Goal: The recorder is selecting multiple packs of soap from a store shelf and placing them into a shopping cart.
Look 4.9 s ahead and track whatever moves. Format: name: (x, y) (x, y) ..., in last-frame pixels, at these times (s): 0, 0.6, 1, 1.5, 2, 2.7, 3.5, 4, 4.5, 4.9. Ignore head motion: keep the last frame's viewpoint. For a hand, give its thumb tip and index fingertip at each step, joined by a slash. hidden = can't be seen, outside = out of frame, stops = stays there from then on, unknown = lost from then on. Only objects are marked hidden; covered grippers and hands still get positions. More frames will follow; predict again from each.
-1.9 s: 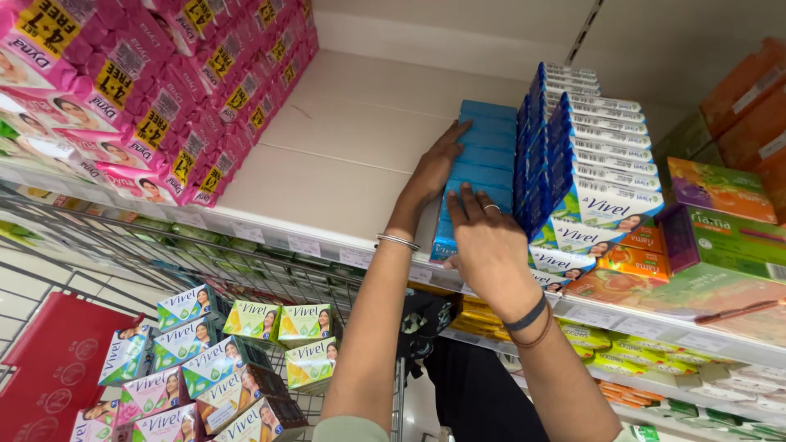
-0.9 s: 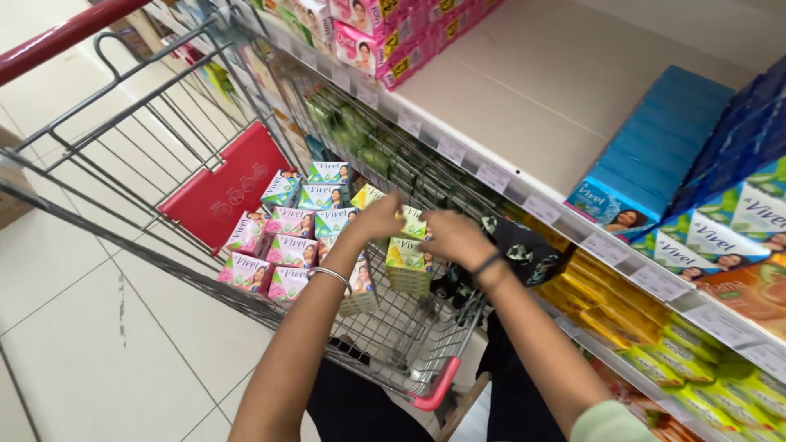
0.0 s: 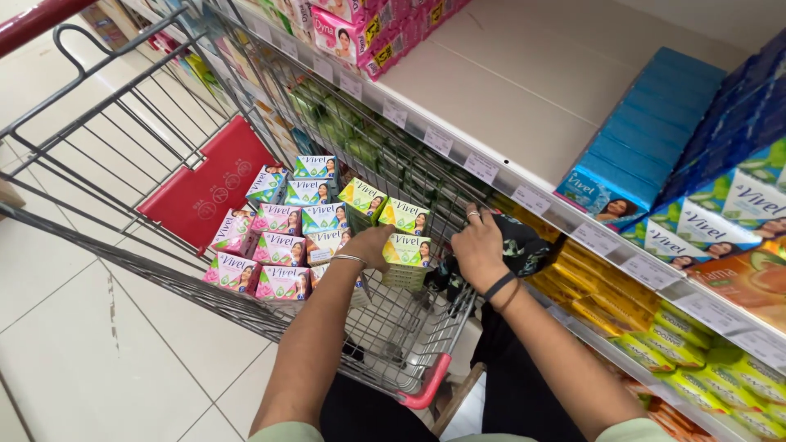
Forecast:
yellow-green Vivel soap multipack: (407, 259) (435, 158) (496, 115) (494, 103) (472, 101) (459, 81) (458, 89) (475, 92) (467, 91) (467, 87)
black floral cloth: (511, 249) (475, 277) (530, 245) (514, 190) (511, 171) (493, 168) (486, 163) (500, 121) (492, 155) (500, 154)
left hand: (385, 273)/(392, 233) (404, 197)/(399, 134) (462, 169)/(478, 125) (457, 165)/(472, 130) (441, 164)/(439, 103) (477, 141)/(435, 101) (477, 137)/(435, 100) (476, 144)/(434, 107) (422, 109)/(427, 108) (463, 138)/(436, 83)
right hand: (468, 249)/(468, 245) (481, 254)/(472, 247) (566, 211)/(576, 198) (491, 186)/(490, 149) (507, 120)/(514, 96) (470, 117)/(446, 90) (479, 54)/(458, 34) (504, 121)/(489, 79) (490, 94)/(464, 66) (513, 58)/(499, 30)

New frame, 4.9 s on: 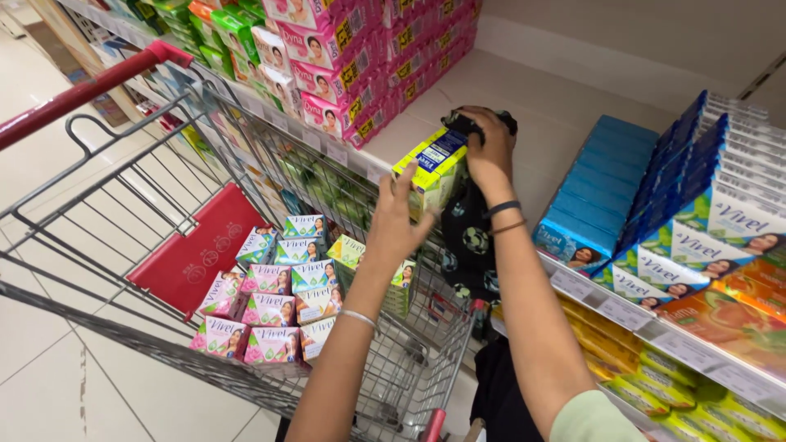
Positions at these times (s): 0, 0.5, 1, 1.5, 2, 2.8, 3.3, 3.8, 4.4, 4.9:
yellow-green Vivel soap multipack: (435, 167) (450, 185) (443, 175) (450, 177) (450, 180) (430, 187) (421, 199) (437, 172) (452, 169) (452, 169)
black floral cloth: (470, 221) (483, 228) (482, 229) (483, 229) (483, 232) (472, 214) (474, 238) (471, 240) (487, 318) (467, 290)
left hand: (436, 208)/(409, 163) (442, 202)/(417, 170) (441, 200)/(417, 163) (455, 204)/(425, 172) (420, 183)/(405, 176) (421, 184)/(402, 181) (392, 193)/(391, 181) (406, 177)/(396, 177) (443, 276)/(454, 247) (403, 261)/(412, 241)
right hand: (476, 138)/(461, 117) (488, 153)/(490, 118) (482, 153)/(476, 125) (484, 159)/(494, 124) (491, 148)/(493, 118) (464, 178)/(477, 151) (473, 135)/(475, 139) (482, 187)/(498, 182) (470, 285)/(481, 253) (509, 280)/(510, 254)

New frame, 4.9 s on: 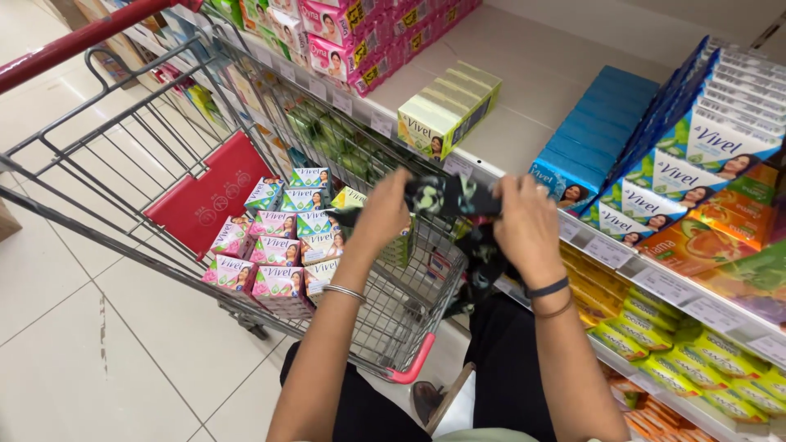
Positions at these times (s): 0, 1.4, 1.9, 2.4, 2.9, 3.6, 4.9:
yellow-green Vivel soap multipack: (450, 109) (441, 86) (450, 89) (450, 89) (452, 91) (454, 90) (449, 95)
yellow-green Vivel soap multipack: (399, 243) (399, 243) (399, 243) (399, 243) (399, 243) (399, 243) (381, 237)
black floral cloth: (457, 219) (450, 255) stops
left hand: (400, 200)/(409, 182) (410, 115)/(409, 102) (419, 128)/(413, 119) (419, 96)/(415, 111) (418, 98)/(416, 113) (416, 97)/(416, 110) (366, 244)/(372, 214)
right hand: (498, 214)/(499, 188) (439, 130)/(445, 96) (440, 131)/(456, 89) (441, 132)/(453, 92) (447, 129)/(456, 97) (443, 124)/(457, 94) (395, 250)/(394, 216)

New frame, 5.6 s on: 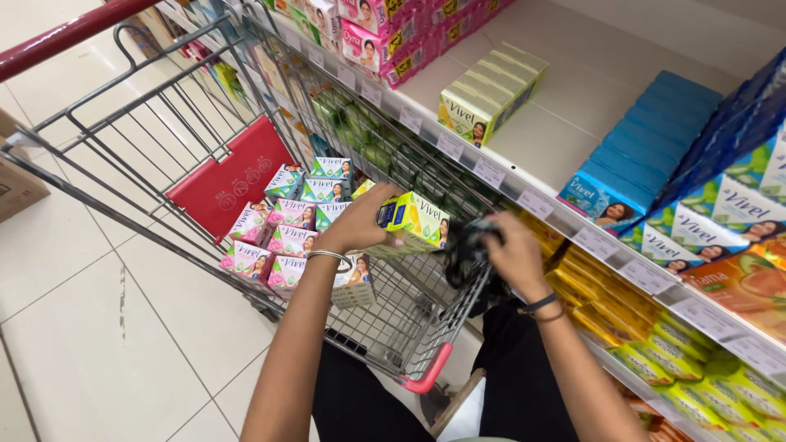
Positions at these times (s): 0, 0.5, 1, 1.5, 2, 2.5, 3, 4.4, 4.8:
yellow-green Vivel soap multipack: (415, 225) (418, 228) (419, 221) (422, 206) (396, 216) (383, 209) stops
cream and orange Vivel soap multipack: (352, 279) (352, 279) (352, 279) (352, 279) (352, 279) (348, 278) (369, 277) (433, 230) (414, 241)
black floral cloth: (472, 255) (459, 252) (463, 235) (460, 254) (454, 265) (480, 261) (480, 261) (460, 235) (446, 241)
left hand: (398, 246)/(402, 199) (413, 252)/(411, 205) (421, 241)/(409, 191) (410, 236)/(413, 193) (387, 235)/(401, 207) (334, 262)/(334, 250) (359, 296)/(353, 265) (424, 257)/(421, 217) (435, 265)/(432, 229)
right hand: (478, 246)/(478, 233) (445, 230)/(448, 215) (461, 215)/(469, 204) (454, 226)/(448, 211) (449, 251)/(460, 239) (370, 292)/(359, 261) (389, 288)/(383, 249) (459, 240)/(460, 225) (447, 248)/(452, 236)

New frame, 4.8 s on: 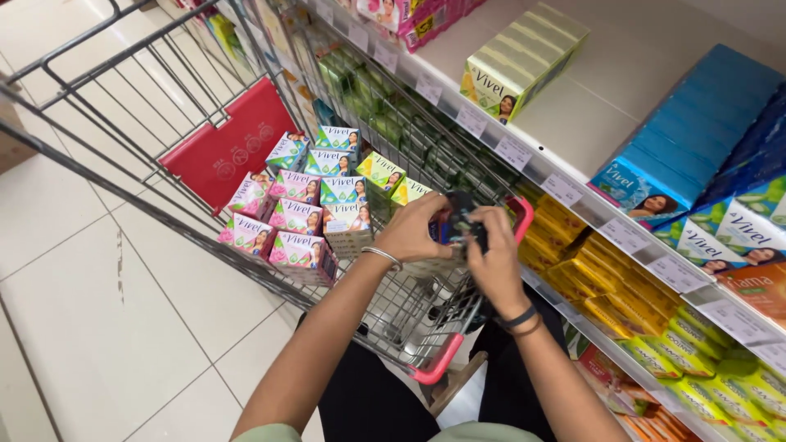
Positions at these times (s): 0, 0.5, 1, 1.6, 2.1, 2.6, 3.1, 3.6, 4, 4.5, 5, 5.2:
cream and orange Vivel soap multipack: (440, 236) (457, 264) (440, 275) (462, 213) (482, 200) (463, 178) (450, 166) (447, 170) (462, 162) (456, 160) (487, 148) (480, 152)
black floral cloth: (464, 227) (483, 232) (495, 219) (468, 254) (479, 241) (468, 246) (458, 259) (460, 264) (465, 265) (458, 254) (465, 222) (461, 255)
left hand: (449, 251)/(447, 211) (445, 244)/(441, 203) (451, 232)/(451, 191) (460, 248)/(431, 172) (457, 221)/(434, 167) (440, 201)/(415, 154) (446, 187)/(415, 140) (423, 216)/(409, 168) (402, 220)/(412, 162) (405, 167)/(380, 142) (427, 177)/(418, 144) (405, 179)/(405, 139)
right hand: (465, 235)/(472, 222) (484, 229)/(490, 210) (488, 202)/(494, 199) (480, 201)/(472, 195) (481, 193)/(460, 187) (460, 190)/(438, 186) (466, 196)/(444, 194) (467, 202)/(444, 201) (463, 195)/(445, 189) (458, 195)/(441, 196) (463, 175)/(448, 158) (462, 177)/(448, 174)

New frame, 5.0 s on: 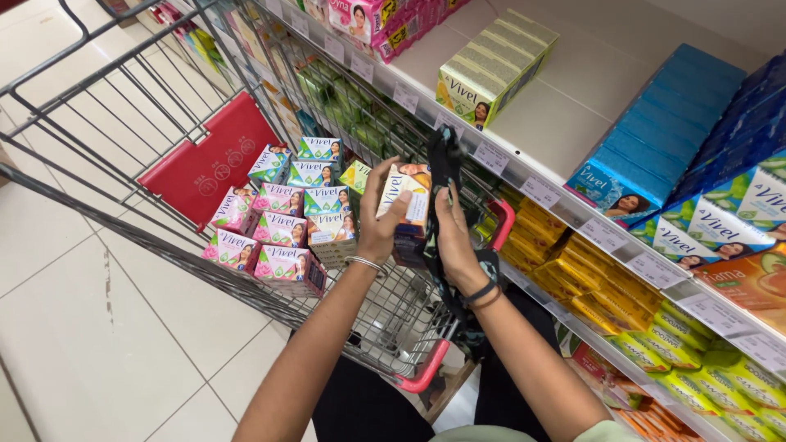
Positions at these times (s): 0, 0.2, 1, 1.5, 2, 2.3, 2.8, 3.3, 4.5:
cream and orange Vivel soap multipack: (408, 210) (400, 207) (377, 189) (412, 204) (487, 198) (569, 153) (547, 114) (557, 103) (555, 85)
black floral cloth: (451, 233) (450, 265) (445, 274) (457, 301) stops
left hand: (407, 193)/(398, 160) (385, 197)/(383, 156) (343, 179)/(339, 147) (380, 194)/(401, 161) (498, 231)/(434, 170) (544, 224)/(530, 147) (497, 147)/(508, 121) (477, 121)/(498, 78) (494, 120)/(480, 75)
right hand: (443, 189)/(429, 171) (444, 189)/(431, 186) (417, 214)/(429, 215) (451, 183)/(432, 186) (547, 231)/(511, 191) (563, 221)/(592, 182) (520, 175)/(560, 146) (512, 156)/(557, 103) (524, 138)/(549, 92)

